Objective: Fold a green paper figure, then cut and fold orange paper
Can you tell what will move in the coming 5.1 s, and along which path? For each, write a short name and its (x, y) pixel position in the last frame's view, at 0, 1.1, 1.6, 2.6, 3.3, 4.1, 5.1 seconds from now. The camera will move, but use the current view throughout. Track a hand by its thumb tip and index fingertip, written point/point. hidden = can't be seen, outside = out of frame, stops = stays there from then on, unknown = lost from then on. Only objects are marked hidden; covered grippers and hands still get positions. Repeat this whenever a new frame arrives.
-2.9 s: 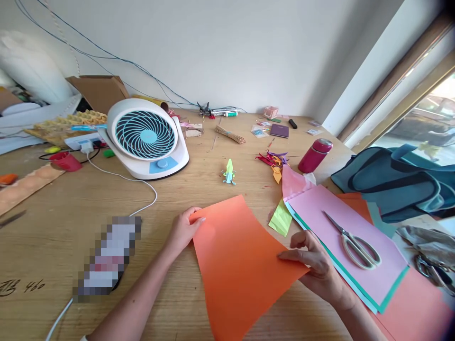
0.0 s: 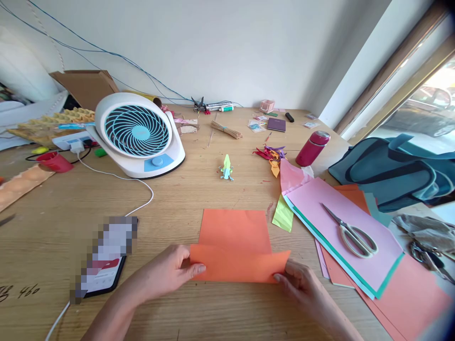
orange paper sheet: (237, 249) (235, 236) (236, 236) (236, 234) (236, 231) (238, 241) (249, 237)
left hand: (203, 261)/(186, 271) (207, 221)/(197, 228) (210, 220)/(200, 227) (253, 263)/(255, 234) (254, 258)/(251, 229) (243, 227)/(243, 213) (244, 210)/(237, 216)
right hand: (275, 274)/(276, 285) (268, 235)/(271, 240) (269, 233)/(267, 220) (268, 229)/(262, 226) (268, 228)/(264, 218) (269, 232)/(263, 223) (273, 206)/(268, 203)

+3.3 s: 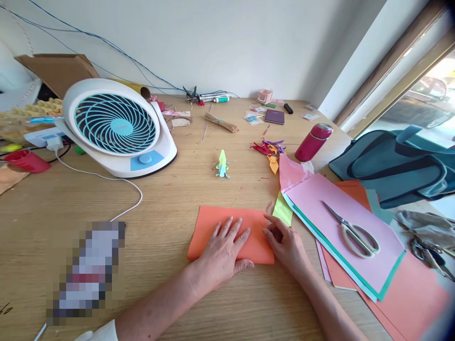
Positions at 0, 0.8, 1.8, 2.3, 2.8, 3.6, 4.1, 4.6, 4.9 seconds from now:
orange paper sheet: (233, 234) (235, 244) (247, 242) (252, 249) (251, 255) (258, 266) (256, 265) (247, 266) (239, 270)
left hand: (253, 263)/(249, 232) (241, 229)/(241, 214) (241, 213)/(234, 219) (239, 212)/(234, 223) (239, 212)/(229, 224) (248, 220)/(236, 233) (247, 219)/(236, 233) (246, 220)/(234, 234) (241, 224)/(232, 237)
right hand: (267, 230)/(263, 219) (269, 234)/(262, 224) (273, 208)/(268, 203) (273, 213)/(267, 208) (282, 211)/(282, 197) (280, 211)/(279, 221) (282, 210)/(281, 221) (277, 211)/(275, 209) (259, 210)/(266, 220)

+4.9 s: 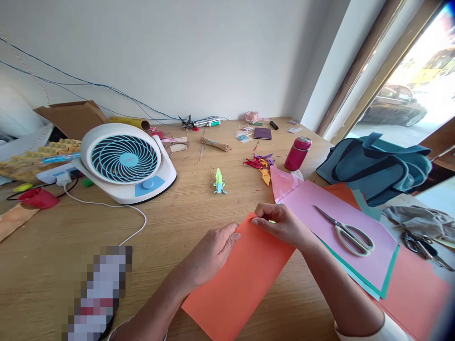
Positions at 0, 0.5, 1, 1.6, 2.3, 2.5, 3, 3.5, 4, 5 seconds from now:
orange paper sheet: (240, 277) (235, 268) (234, 269) (233, 269) (232, 278) (231, 281) (230, 280) (230, 287) (234, 283) (239, 249)
left hand: (238, 234)/(232, 247) (230, 233)/(224, 242) (231, 234)/(223, 245) (232, 234)/(224, 244) (233, 242)/(223, 251) (233, 244)/(224, 253) (231, 245)/(223, 253) (231, 250)/(226, 259) (233, 247)/(228, 257) (232, 226)/(229, 236)
right hand: (252, 219)/(260, 227) (246, 217)/(258, 224) (248, 217)/(259, 226) (247, 217)/(258, 226) (244, 225)/(248, 235) (244, 227)/(245, 238) (243, 234)/(242, 241) (242, 246)/(240, 256) (245, 240)/(246, 250) (254, 221)/(257, 229)

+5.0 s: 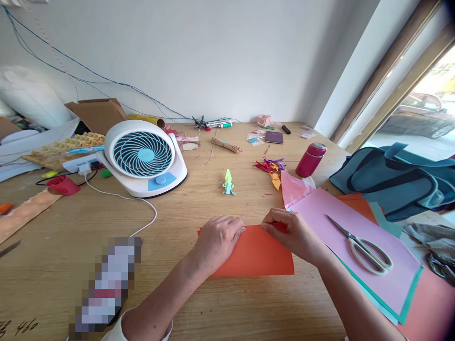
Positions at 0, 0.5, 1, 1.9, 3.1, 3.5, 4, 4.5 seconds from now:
left hand: (241, 227)/(237, 237) (241, 226)/(239, 234) (242, 229)/(243, 233) (225, 224)/(220, 227) (225, 223)/(221, 225) (225, 222)/(221, 225) (225, 223)/(221, 226) (222, 232)/(222, 235)
right hand: (265, 224)/(268, 233) (263, 223)/(266, 231) (259, 229)/(259, 237) (263, 223)/(261, 228) (261, 224)/(262, 230) (262, 224)/(262, 229) (262, 225)/(261, 230) (259, 232)/(258, 237)

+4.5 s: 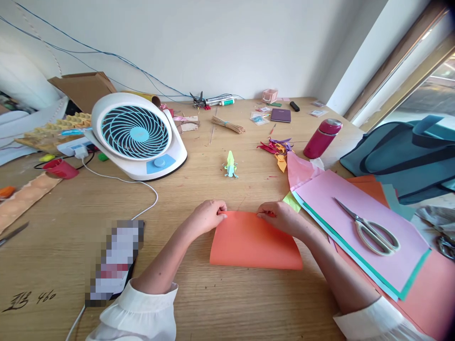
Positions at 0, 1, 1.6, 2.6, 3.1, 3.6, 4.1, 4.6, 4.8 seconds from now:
orange paper sheet: (255, 241) (238, 230) (237, 231) stops
right hand: (262, 214)/(260, 220) (261, 207)/(261, 212) (262, 206)/(259, 212) (262, 208)/(259, 211) (264, 204)/(262, 210) (263, 203)/(263, 211) stops

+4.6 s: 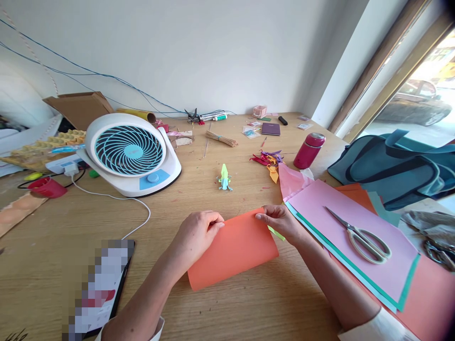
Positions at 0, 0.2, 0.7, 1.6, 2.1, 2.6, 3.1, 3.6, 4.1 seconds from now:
orange paper sheet: (234, 248) (234, 249) (234, 253) (257, 293) (254, 293) (253, 292) (253, 292) (244, 282) (245, 286)
left hand: (220, 223)/(223, 232) (221, 222)/(222, 231) (225, 225)/(226, 230) (245, 262)/(246, 272) (240, 260)/(243, 269) (238, 258)/(240, 267) (238, 255)/(240, 265) (236, 246)/(237, 255) (233, 249)/(236, 257)
right hand: (257, 215)/(258, 224) (257, 215)/(261, 225) (257, 221)/(269, 230) (288, 267)/(290, 279) (286, 266)/(287, 278) (285, 265)/(291, 281) (288, 266)/(290, 281) (290, 254)/(287, 247) (280, 269)/(269, 263)

